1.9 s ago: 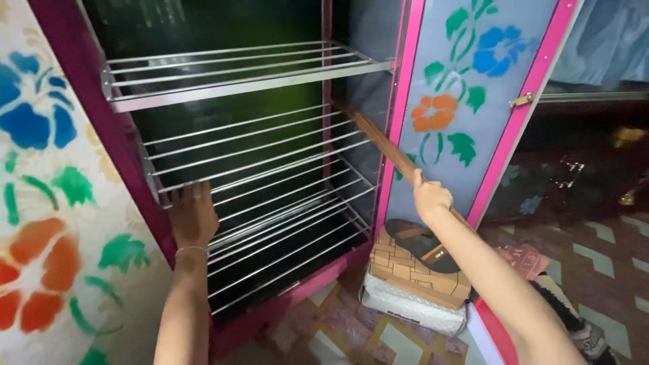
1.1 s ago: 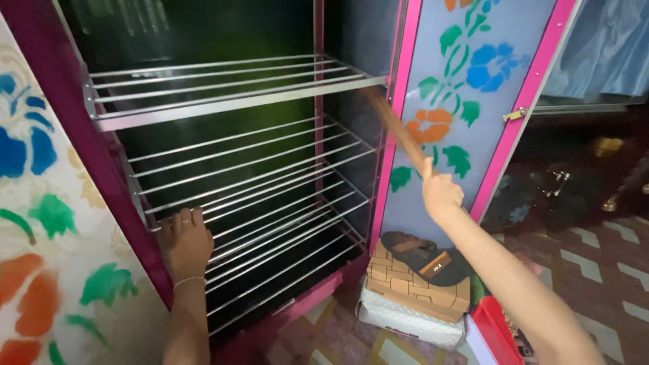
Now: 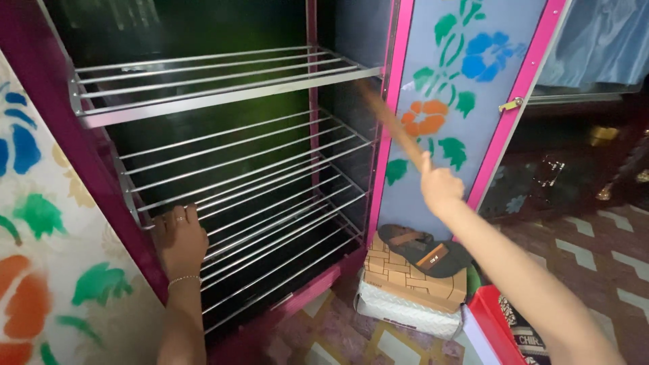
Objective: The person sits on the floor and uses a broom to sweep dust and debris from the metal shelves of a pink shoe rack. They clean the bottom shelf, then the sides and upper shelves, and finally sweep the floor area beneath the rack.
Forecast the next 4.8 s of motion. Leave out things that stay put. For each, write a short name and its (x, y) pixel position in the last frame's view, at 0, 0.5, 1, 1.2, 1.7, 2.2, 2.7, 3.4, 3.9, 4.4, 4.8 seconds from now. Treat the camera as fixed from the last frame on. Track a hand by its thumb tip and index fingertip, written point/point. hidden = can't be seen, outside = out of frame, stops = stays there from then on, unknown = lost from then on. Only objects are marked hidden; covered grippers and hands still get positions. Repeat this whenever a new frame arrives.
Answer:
brown stick broom: (418, 157) (340, 221) (270, 338) (238, 247) (268, 236) (344, 198) (416, 221) (492, 209) (501, 219) (410, 214) (390, 229)
left hand: (192, 223)/(186, 207) (185, 212)/(188, 193) (109, 170)/(96, 161) (50, 177)/(57, 152) (132, 179)/(128, 169) (178, 215)/(181, 205) (206, 227)/(201, 204) (209, 230)/(201, 203) (214, 235)/(205, 207) (209, 230)/(201, 204) (211, 229)/(202, 203)
right hand: (430, 176)/(428, 152) (367, 246)/(354, 212) (232, 310)/(219, 255) (259, 265)/(253, 235) (302, 256)/(283, 217) (359, 210)/(355, 190) (365, 197)/(355, 178) (433, 183)/(417, 150) (440, 182)/(427, 158) (361, 196)/(345, 178) (338, 201)/(327, 180)

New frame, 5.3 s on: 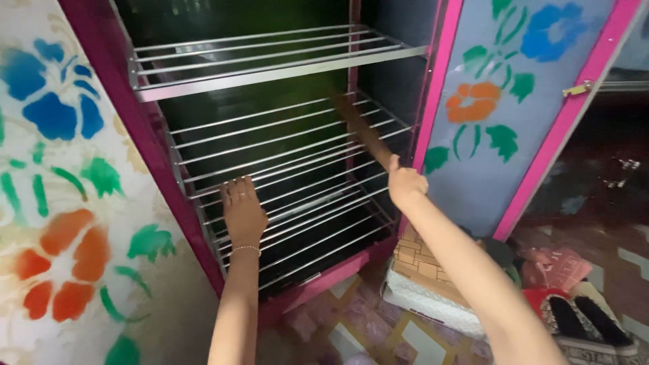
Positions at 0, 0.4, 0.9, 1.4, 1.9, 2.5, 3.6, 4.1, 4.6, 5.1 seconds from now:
brown stick broom: (387, 162) (401, 210) (460, 159) (361, 188) (394, 194) (409, 201) (389, 175) (452, 215) (362, 229) (319, 180)
left hand: (253, 204)/(244, 175) (253, 203)/(245, 176) (253, 202)/(247, 175) (253, 202)/(248, 176) (255, 206)/(247, 176) (255, 206)/(247, 176) (251, 204)/(242, 178) (248, 203)/(240, 178) (248, 203)/(228, 176) (208, 173)/(198, 162)
right hand: (398, 174)/(397, 153) (347, 190)/(330, 165) (419, 126)/(422, 98) (317, 161)/(304, 133) (365, 167)/(366, 140) (376, 172)/(377, 147) (405, 188)/(398, 165) (419, 185)/(416, 161) (317, 210)/(304, 180) (336, 198)/(331, 167)

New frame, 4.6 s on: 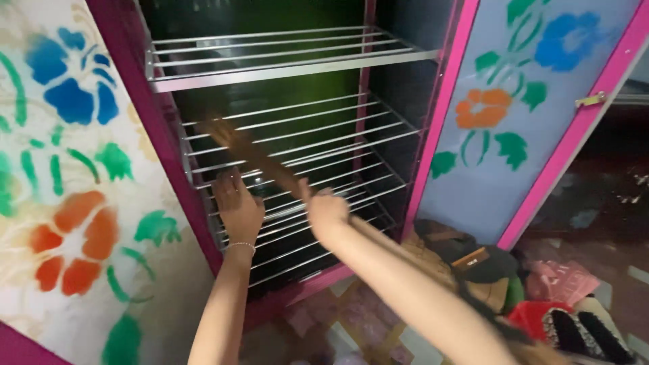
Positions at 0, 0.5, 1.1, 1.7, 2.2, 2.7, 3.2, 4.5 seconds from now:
brown stick broom: (362, 225) (321, 177) (331, 238) (420, 215) (439, 238) (383, 256) (381, 254) (439, 232)
left hand: (251, 197)/(232, 170) (213, 166)/(204, 154) (208, 173)/(204, 167) (225, 190)/(221, 176) (251, 209)/(243, 179) (272, 231)/(269, 203) (279, 243)/(279, 217) (292, 260)/(296, 234)
right hand: (319, 205)/(306, 176) (337, 194)/(333, 164) (304, 209)/(294, 167) (380, 186)/(374, 161) (394, 207)/(387, 184) (443, 344)/(432, 301) (449, 337)/(435, 301) (463, 273)/(455, 237)

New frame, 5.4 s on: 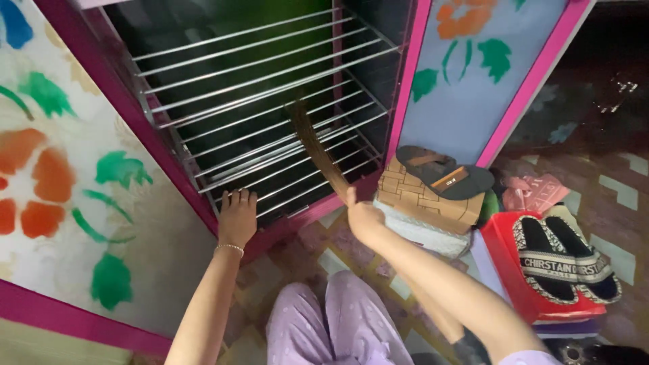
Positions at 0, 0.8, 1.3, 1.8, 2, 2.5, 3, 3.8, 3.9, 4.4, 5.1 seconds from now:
brown stick broom: (343, 189) (413, 156) (419, 153) (380, 159) (322, 204) (297, 234) (313, 213) (276, 230) (281, 221) (298, 210) (304, 195)
left hand: (250, 209)/(251, 192) (250, 211)/(237, 184) (249, 217)/(241, 183) (249, 216)/(242, 179) (249, 214)/(241, 182) (243, 213)/(239, 199) (241, 199)/(231, 188) (234, 202)/(224, 184) (232, 205)/(223, 187) (245, 206)/(236, 178) (262, 201)/(248, 174)
right hand: (358, 207)/(356, 184) (430, 171)/(433, 164) (427, 174)/(431, 151) (391, 183)/(387, 167) (366, 233)/(347, 201) (328, 253)/(312, 218) (335, 235)/(320, 203) (303, 236)/(299, 217) (307, 240)/(297, 215) (325, 235)/(314, 204) (333, 220)/(322, 190)

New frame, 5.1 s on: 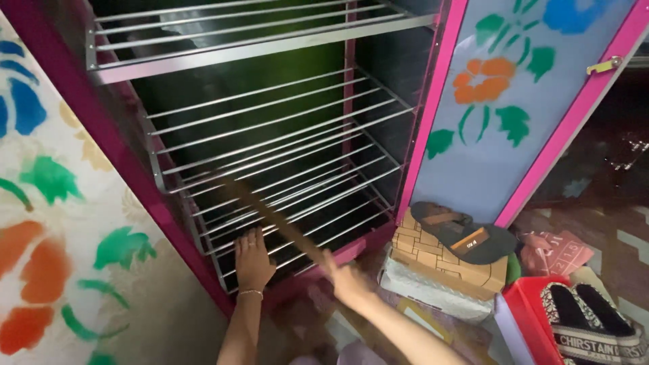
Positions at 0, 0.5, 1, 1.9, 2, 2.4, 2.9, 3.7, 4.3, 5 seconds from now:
brown stick broom: (312, 251) (328, 230) (377, 207) (330, 236) (315, 255) (390, 206) (308, 247) (339, 222) (260, 298) (298, 255)
left hand: (269, 258)/(257, 230) (268, 255)/(256, 227) (266, 254)/(253, 229) (264, 250)/(252, 228) (265, 250)/(253, 228) (265, 250)/(253, 230) (265, 256)/(251, 233) (261, 256)/(246, 230) (209, 226)/(203, 217) (216, 247)/(212, 238)
right hand: (342, 280)/(330, 247) (346, 256)/(345, 227) (386, 230)/(391, 209) (354, 276)/(351, 240) (344, 285)/(335, 248) (391, 239)/(399, 210) (336, 273)/(328, 246) (359, 252)/(356, 221) (292, 319)/(275, 279) (312, 284)/(309, 249)

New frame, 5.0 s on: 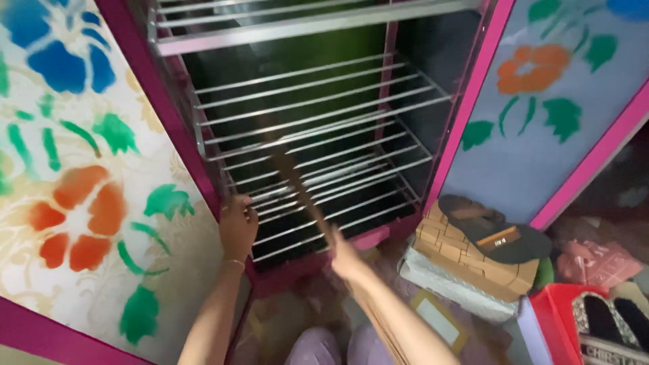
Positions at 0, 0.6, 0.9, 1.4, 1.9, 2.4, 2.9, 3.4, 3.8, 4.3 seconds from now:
brown stick broom: (324, 227) (297, 225) (291, 226) (361, 212) (403, 197) (395, 213) (340, 247) (373, 230) (333, 260) (379, 306)
left hand: (251, 209)/(248, 200) (256, 212)/(254, 203) (263, 213)/(260, 206) (290, 216)/(280, 192) (291, 220)/(286, 192) (311, 215)/(306, 191) (292, 232)/(287, 216) (262, 234)/(260, 219) (257, 244)/(258, 229) (312, 272)/(338, 267)
right hand: (335, 255)/(335, 223) (316, 251)/(307, 215) (309, 254)/(301, 219) (372, 235)/(377, 214) (413, 215)/(420, 217) (420, 253)/(414, 221) (372, 289)/(365, 254) (387, 273)/(393, 243) (363, 299)/(359, 270) outside/(424, 339)

